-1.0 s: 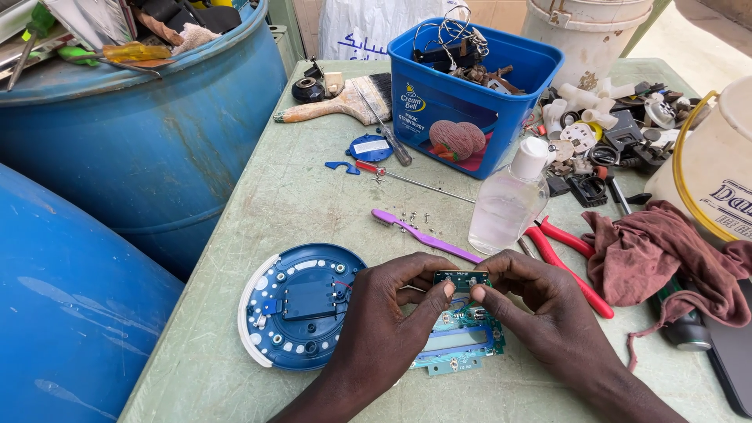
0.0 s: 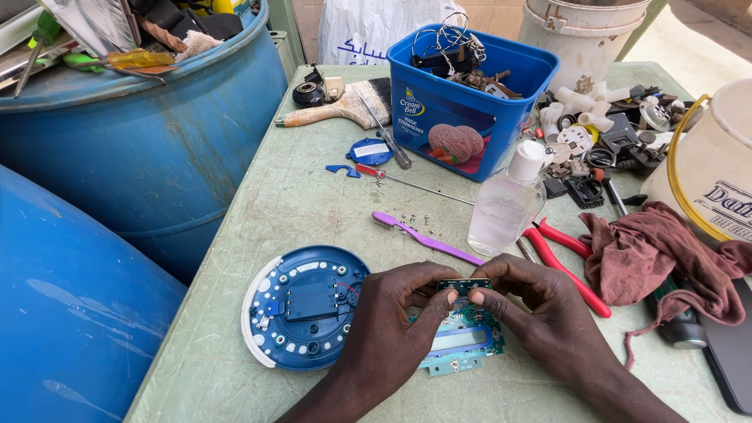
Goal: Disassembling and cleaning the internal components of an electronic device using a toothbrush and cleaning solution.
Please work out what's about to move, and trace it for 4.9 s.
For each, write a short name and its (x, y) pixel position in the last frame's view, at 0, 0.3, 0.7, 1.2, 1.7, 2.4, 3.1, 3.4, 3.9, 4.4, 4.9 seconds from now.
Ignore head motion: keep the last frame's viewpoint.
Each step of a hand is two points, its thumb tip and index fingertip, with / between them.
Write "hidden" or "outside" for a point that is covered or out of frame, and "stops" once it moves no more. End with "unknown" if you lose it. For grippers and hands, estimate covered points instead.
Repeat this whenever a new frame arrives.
small rectangular circuit board: (463, 286) (461, 286) (454, 278) (442, 282) (442, 286) (441, 293) stops
clear plastic bottle with white cap: (508, 204) (508, 204) (508, 204) (508, 204) (508, 204) (508, 204) (519, 216) (555, 220) (529, 312) (526, 318) (560, 286)
left hand: (454, 291)/(468, 281) (452, 289)/(467, 280) (449, 286)/(459, 256) (435, 298)/(449, 264) (440, 305)/(446, 280) (413, 273)/(432, 258) (416, 277)/(438, 263) (420, 276)/(440, 265) (424, 262)/(434, 223) (442, 289)/(456, 247) (410, 288)/(429, 270)
right hand: (470, 295)/(464, 292) (469, 298)/(461, 290) (477, 286)/(467, 268) (524, 254)/(518, 252) (487, 290)/(474, 291) (526, 232)/(573, 161) (510, 242)/(511, 208) (550, 243)/(544, 198) (523, 307)/(497, 290) (523, 325)/(504, 296) (555, 312)/(545, 261)

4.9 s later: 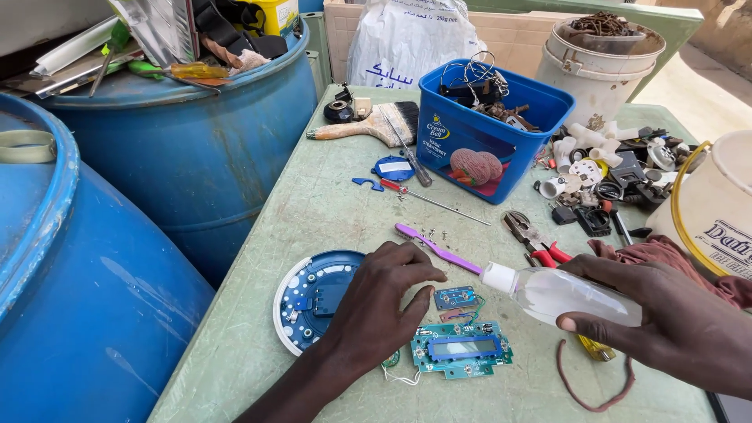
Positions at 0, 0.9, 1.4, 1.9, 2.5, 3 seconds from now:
clear plastic bottle with white cap: (566, 298) (532, 291) (531, 291) (538, 286) (505, 200) (506, 203)
left hand: (429, 290)/(447, 275) (421, 316)/(450, 304) stops
right hand: (560, 322)/(553, 277) (531, 313)/(524, 262) (531, 311)/(526, 260) (536, 301)/(536, 250) (502, 210)/(507, 171) (531, 237)/(549, 218)

